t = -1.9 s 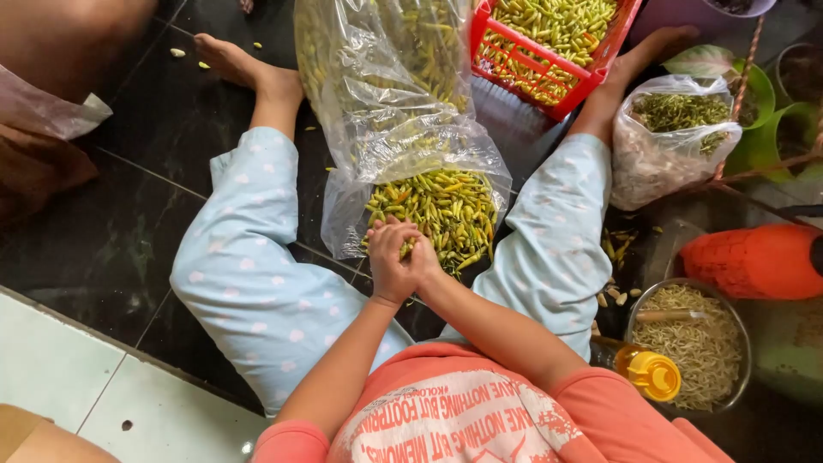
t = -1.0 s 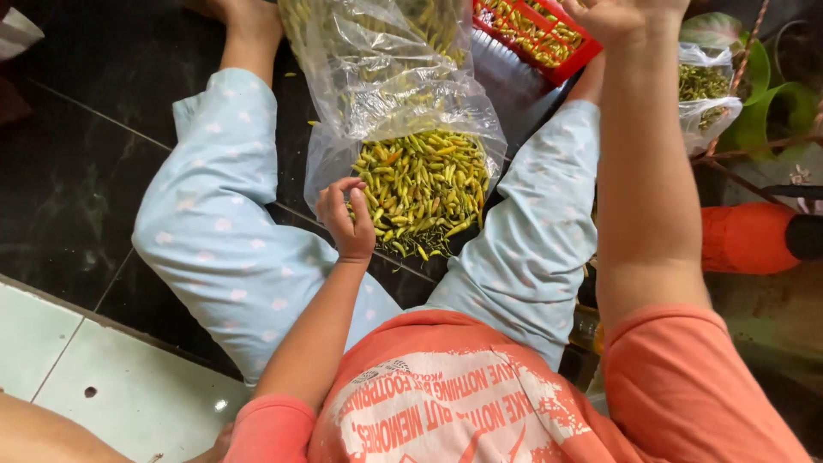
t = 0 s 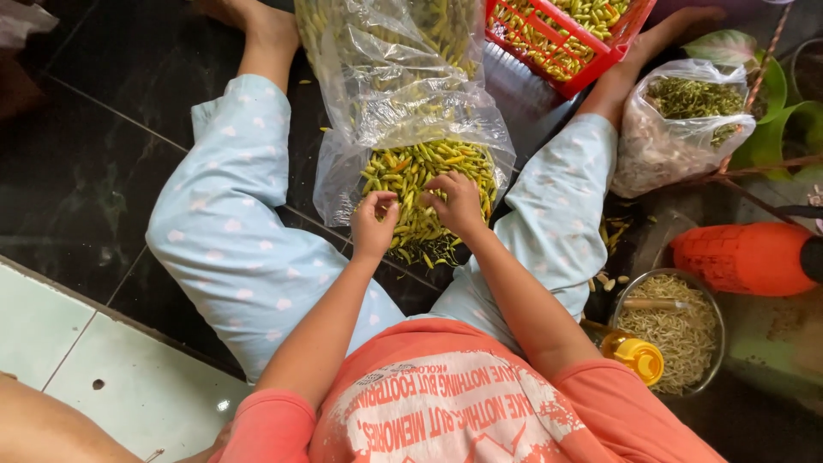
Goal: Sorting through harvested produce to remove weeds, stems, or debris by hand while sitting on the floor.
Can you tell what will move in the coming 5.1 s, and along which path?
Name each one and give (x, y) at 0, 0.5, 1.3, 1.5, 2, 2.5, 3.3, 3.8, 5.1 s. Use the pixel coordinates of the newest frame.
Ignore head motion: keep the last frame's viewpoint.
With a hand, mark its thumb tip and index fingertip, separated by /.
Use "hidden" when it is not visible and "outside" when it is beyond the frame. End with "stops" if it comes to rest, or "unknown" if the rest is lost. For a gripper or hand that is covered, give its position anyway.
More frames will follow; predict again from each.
left hand: (396, 204)/(395, 198) (398, 201)/(397, 201) (384, 199)/(382, 191) (394, 204)/(395, 197) (417, 230)/(417, 224) (401, 205)/(395, 198) (372, 200)/(371, 198) (385, 193)/(385, 191) (387, 191)/(392, 193)
right hand: (419, 194)/(426, 189) (409, 208)/(403, 200) (416, 229)/(422, 218) (412, 211)/(414, 204) (428, 190)/(431, 195) (437, 172)/(442, 168) (387, 178)/(393, 173) (406, 203)/(407, 204) (415, 221)/(414, 214)

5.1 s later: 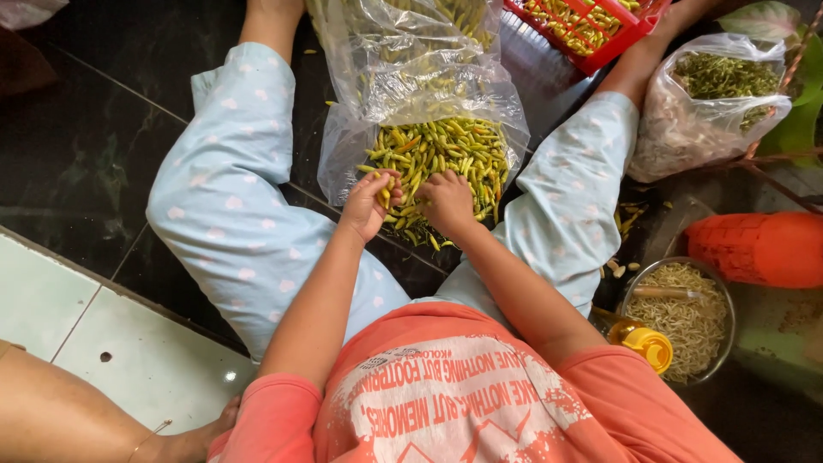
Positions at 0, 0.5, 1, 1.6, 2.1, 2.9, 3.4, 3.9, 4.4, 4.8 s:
handful of green chili peppers: (385, 192) (384, 189) (369, 185) (387, 194) (371, 196) (390, 201) (371, 195) (376, 192) (384, 198) (386, 201)
left hand: (391, 173)/(397, 175) (399, 179)/(394, 183) (382, 170)/(376, 172) (406, 194)/(405, 186) (372, 171)/(376, 177) (408, 184)/(404, 186) (382, 172)/(385, 175) (385, 172)/(385, 174) (396, 179)/(391, 183) (383, 181)/(389, 185)
right hand: (420, 204)/(419, 197) (398, 199)/(405, 201) (378, 225)/(383, 221) (409, 180)/(410, 188) (406, 196)/(411, 195) (408, 175)/(409, 179) (405, 176)/(404, 179) (404, 177)/(404, 171) (408, 181)/(409, 189) (460, 153)/(473, 157)

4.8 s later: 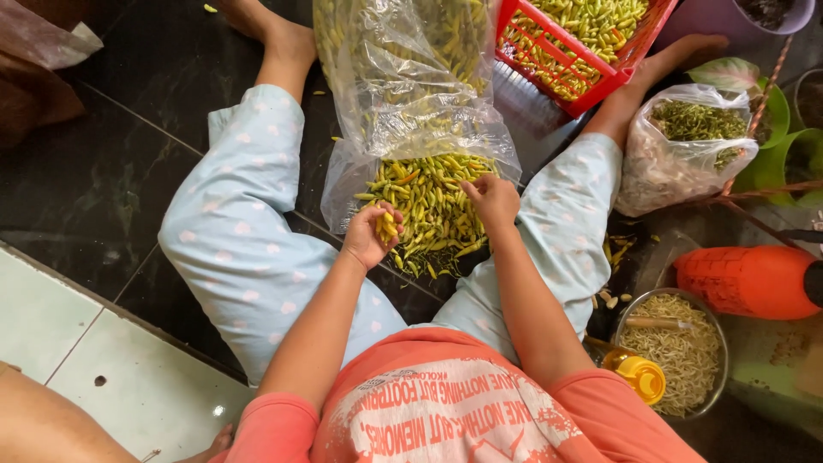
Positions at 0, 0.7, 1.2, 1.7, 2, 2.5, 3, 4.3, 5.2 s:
left hand: (384, 206)/(390, 210) (407, 213)/(405, 208) (408, 209)/(407, 207) (410, 215)/(410, 216) (398, 208)/(405, 207) (406, 209)/(403, 205) (399, 204)/(401, 205) (404, 211)/(407, 218) (410, 208)/(407, 211)
right hand: (457, 183)/(469, 186) (437, 193)/(440, 188) (411, 201)/(413, 203) (413, 211)/(422, 222) (436, 206)/(438, 200) (428, 200)/(429, 200) (409, 216)/(407, 217) (410, 230)/(409, 229) (433, 220)/(439, 225)

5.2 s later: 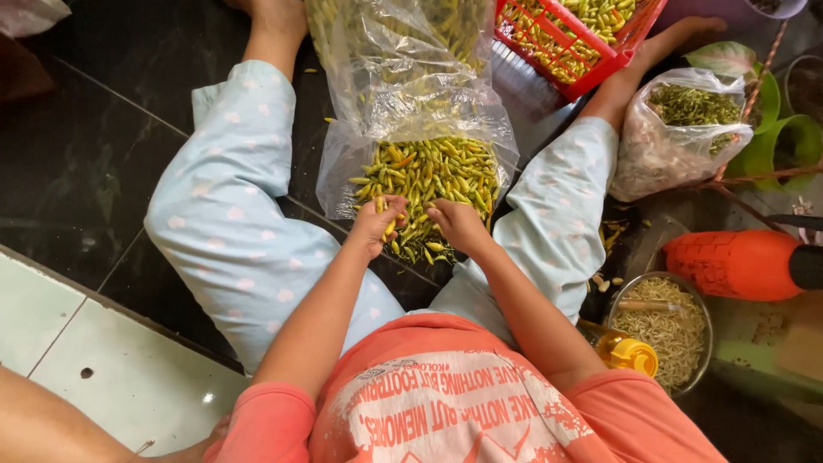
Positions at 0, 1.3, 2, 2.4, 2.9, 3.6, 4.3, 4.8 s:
handful of green chili peppers: (387, 219) (397, 217) (586, 30) hidden hidden hidden hidden hidden
handful of green chili peppers: hidden hidden hidden hidden hidden (395, 202) (377, 201) (387, 209)
left hand: (405, 196)/(402, 200) (414, 206)/(415, 208) (345, 183)/(362, 177) (329, 179)/(351, 170) (331, 178)/(356, 174) (408, 200)/(407, 195) (375, 189)/(379, 190) (408, 209)/(400, 200)
right hand: (428, 209)/(434, 214) (415, 186)/(391, 186) (626, 39)/(585, 31) (433, 132)/(434, 130) (388, 216)/(383, 202) (406, 212)/(411, 202) (405, 263)/(403, 253) (412, 209)/(418, 206)

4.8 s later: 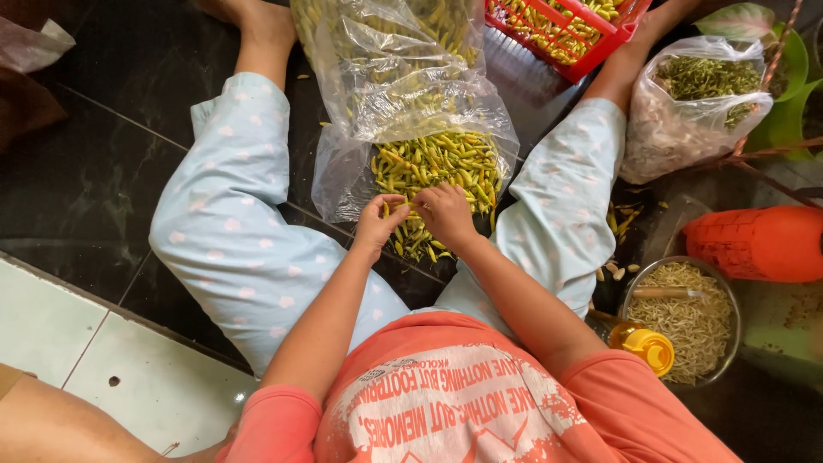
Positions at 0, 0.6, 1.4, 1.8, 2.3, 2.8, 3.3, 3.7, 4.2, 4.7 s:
handful of green chili peppers: (387, 208) (385, 212) (377, 211) (384, 211) (383, 210) (376, 208) (375, 206) (385, 207) (371, 201) (376, 207)
left hand: (407, 207)/(400, 198) (385, 195)/(390, 196) (380, 194)/(380, 195) (402, 207)/(393, 204) (401, 200)/(392, 203) (387, 193)/(380, 193) (380, 190)/(383, 189) (397, 195)/(395, 196) (376, 183)/(382, 182) (387, 193)/(382, 195)
right hand: (412, 207)/(417, 203) (413, 217)/(420, 210) (409, 216)/(414, 215) (405, 212)/(412, 214) (405, 204)/(409, 206) (406, 214)/(410, 205) (411, 203)/(410, 192) (401, 200)/(405, 192) (408, 193)/(407, 188) (399, 198)/(397, 191)

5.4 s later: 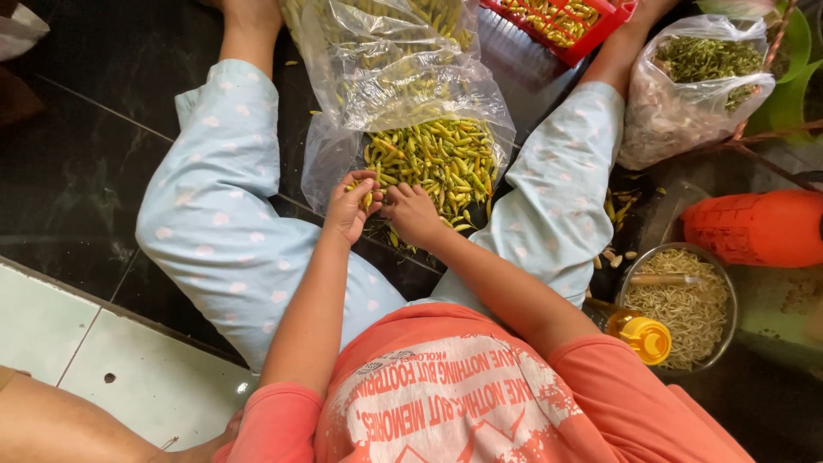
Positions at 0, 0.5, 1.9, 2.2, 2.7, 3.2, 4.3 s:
handful of green chili peppers: (364, 195) (376, 201) (364, 201) (357, 196) (379, 208) (371, 204) (381, 210)
left hand: (371, 178)/(373, 174) (401, 196)/(394, 190) (379, 181)/(380, 177) (356, 172)/(361, 175) (394, 188)/(393, 184) (380, 187)/(384, 180) (388, 184)/(391, 186)
right hand: (387, 214)/(392, 214) (395, 183)/(402, 186) (380, 201)/(381, 199) (363, 225)/(366, 221) (395, 183)/(398, 184) (410, 165)/(409, 154) (411, 167)/(416, 160)

